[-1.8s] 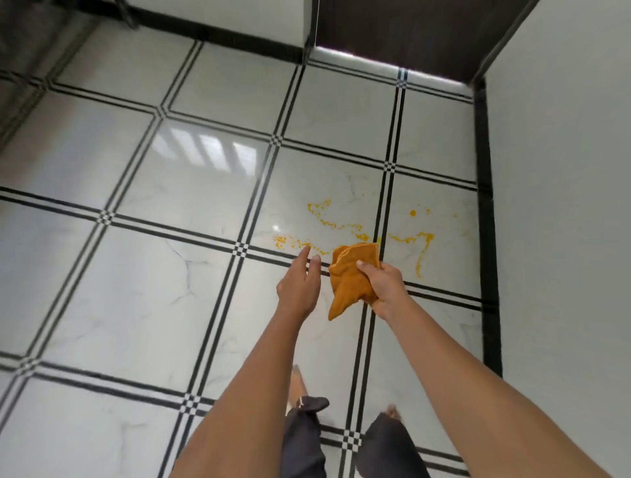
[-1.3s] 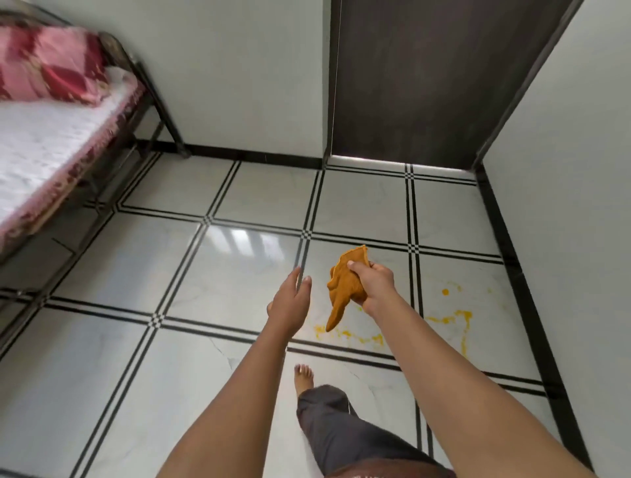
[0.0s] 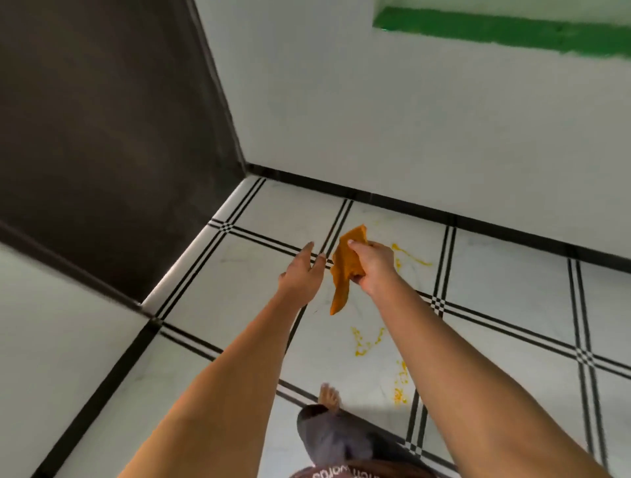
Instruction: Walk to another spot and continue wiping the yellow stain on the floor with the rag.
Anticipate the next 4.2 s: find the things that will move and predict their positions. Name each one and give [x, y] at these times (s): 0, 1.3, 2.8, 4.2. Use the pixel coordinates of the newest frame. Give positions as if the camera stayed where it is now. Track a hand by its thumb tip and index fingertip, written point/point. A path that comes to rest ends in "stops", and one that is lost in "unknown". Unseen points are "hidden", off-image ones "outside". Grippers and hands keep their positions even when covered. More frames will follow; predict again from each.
orange rag: [346, 264] [352, 303] [368, 273] [406, 333]
left hand: [322, 253]/[312, 241] [341, 289]/[344, 281] [337, 270]/[339, 261] [386, 314]/[395, 305]
right hand: [345, 242]/[352, 244] [348, 296]/[362, 294] [359, 265]/[367, 260] [400, 319]/[412, 317]

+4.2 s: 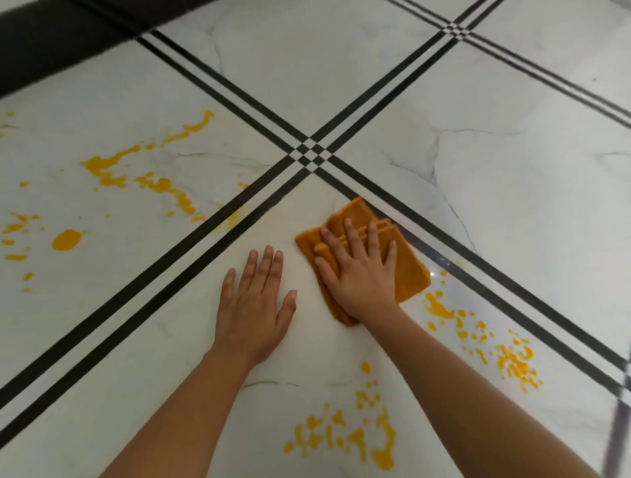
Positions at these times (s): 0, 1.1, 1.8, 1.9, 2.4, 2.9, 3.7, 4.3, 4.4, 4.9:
orange rag: [362, 260] [477, 359] [498, 371] [507, 367] [425, 347] [380, 349] [303, 420] [305, 443] [298, 415] [292, 403]
left hand: [291, 293]/[274, 250] [388, 326]/[373, 287] [401, 331]/[381, 286] [377, 334]/[359, 287] [396, 330]/[364, 284] [426, 361]/[393, 314] [371, 415]/[320, 365] [371, 437]/[317, 391] [358, 400]/[305, 359] [353, 392]/[302, 350]
right hand: [319, 256]/[323, 224] [434, 349]/[434, 312] [454, 363]/[452, 323] [463, 359]/[461, 319] [449, 325]/[448, 288] [469, 358]/[459, 317] [409, 416]/[399, 361] [407, 416]/[406, 364] stops

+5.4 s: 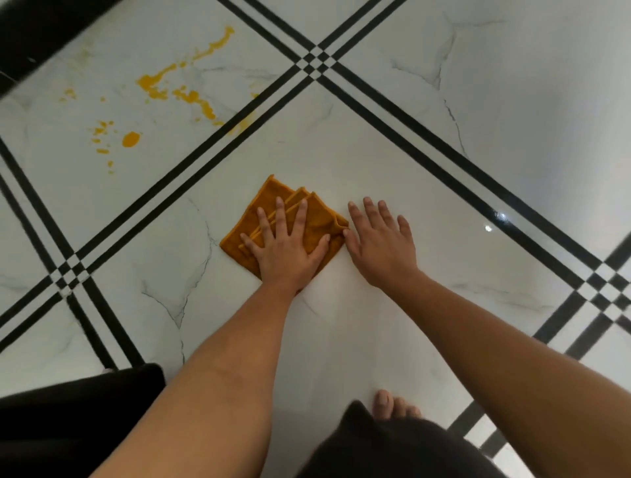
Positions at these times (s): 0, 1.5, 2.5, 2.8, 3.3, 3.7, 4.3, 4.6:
orange rag: [283, 233] [220, 107] [138, 135] [121, 148] [114, 128] [134, 100] [144, 94] [162, 77]
left hand: [327, 234]/[302, 198] [254, 98]/[235, 73] [167, 129]/[141, 107] [150, 143]/[126, 119] [143, 119]/[117, 100] [162, 92]/[138, 71] [176, 91]/[153, 66] [192, 73]/[177, 51]
right hand: [346, 226]/[353, 199] [254, 140]/[268, 114] [177, 135]/[193, 110] [167, 140]/[188, 112] [165, 135]/[188, 108] [180, 105]/[197, 81] [183, 106]/[202, 84] [183, 108]/[206, 90]

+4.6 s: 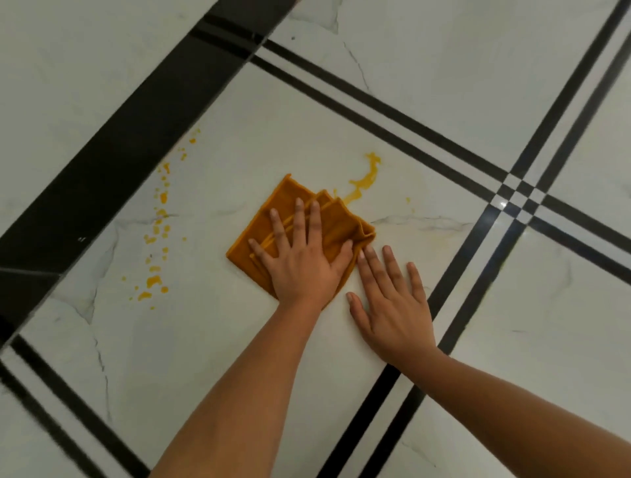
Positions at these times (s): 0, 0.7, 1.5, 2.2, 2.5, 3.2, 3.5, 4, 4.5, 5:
orange rag: [300, 242] [351, 182] [373, 193] [299, 198] [233, 184] [167, 199] [164, 237] [146, 257] [183, 262] [219, 220]
left hand: [352, 237]/[310, 199] [400, 206]/[387, 150] [425, 209]/[401, 156] [191, 216]/[182, 195] [129, 244]/[127, 231] [118, 266]/[109, 242] [103, 294]/[88, 259] [82, 340]/[62, 306] [96, 329]/[80, 287] [148, 258]/[137, 212]
right hand: [351, 291]/[365, 251] [387, 245]/[433, 219] [408, 277]/[453, 247] [254, 205]/[274, 166] [191, 207]/[199, 178] [132, 223]/[131, 201] [138, 269]/[128, 240] [103, 285]/[102, 248] [155, 288]/[145, 255] [186, 244]/[184, 206]

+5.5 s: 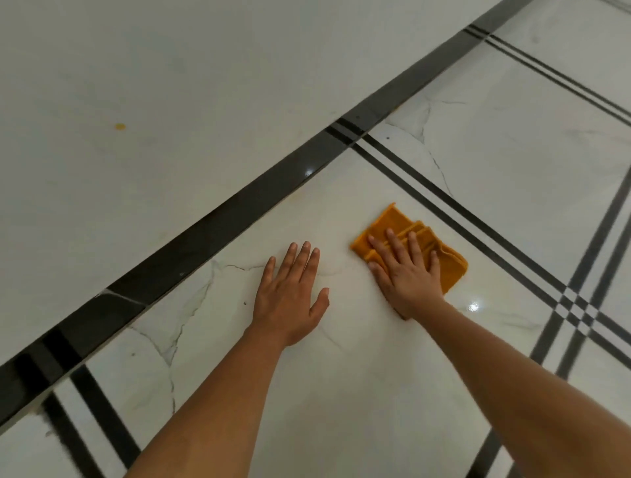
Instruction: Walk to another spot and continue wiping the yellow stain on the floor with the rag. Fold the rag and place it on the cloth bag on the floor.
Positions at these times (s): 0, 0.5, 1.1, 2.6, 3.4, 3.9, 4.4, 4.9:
orange rag: [408, 256] [435, 304] [471, 387] hidden hidden hidden hidden hidden
left hand: [326, 288]/[315, 241] [383, 323]/[369, 274] [414, 397]/[386, 350] unknown
right hand: [372, 257]/[375, 230] [399, 323]/[394, 287] [435, 391]/[428, 374] unknown

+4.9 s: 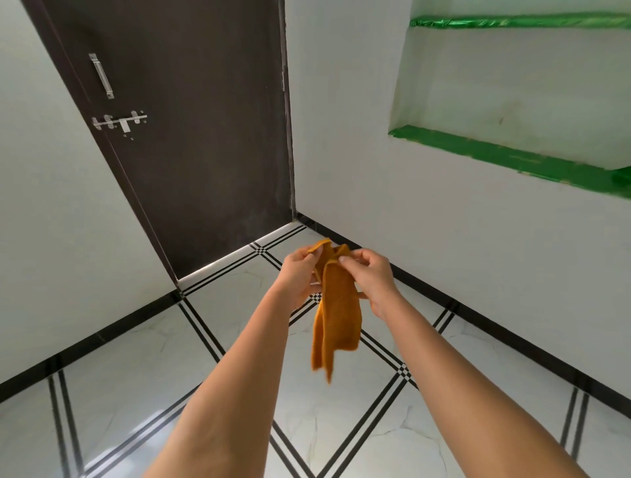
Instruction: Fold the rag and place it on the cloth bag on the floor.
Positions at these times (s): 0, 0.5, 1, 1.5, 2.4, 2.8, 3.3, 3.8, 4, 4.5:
orange rag: [335, 304] [332, 294] [311, 287] [327, 288] [331, 266] [334, 308] [347, 298] [333, 287] [336, 296] [423, 342]
left hand: [320, 247]/[326, 250] [284, 229]/[282, 236] [296, 226]/[304, 238] [340, 239]/[337, 235] [288, 195]/[291, 203] [318, 306]/[310, 295] [311, 281]/[311, 274] [299, 249]/[302, 259] [322, 271]/[302, 260] [386, 305]/[377, 300]
right hand: [341, 253]/[343, 255] [376, 243]/[371, 254] [379, 240]/[367, 239] [340, 243]/[343, 230] [364, 201]/[361, 214] [359, 312]/[356, 286] [365, 275]/[363, 267] [353, 282]/[357, 252] [358, 293]/[356, 278] [429, 330]/[435, 319]

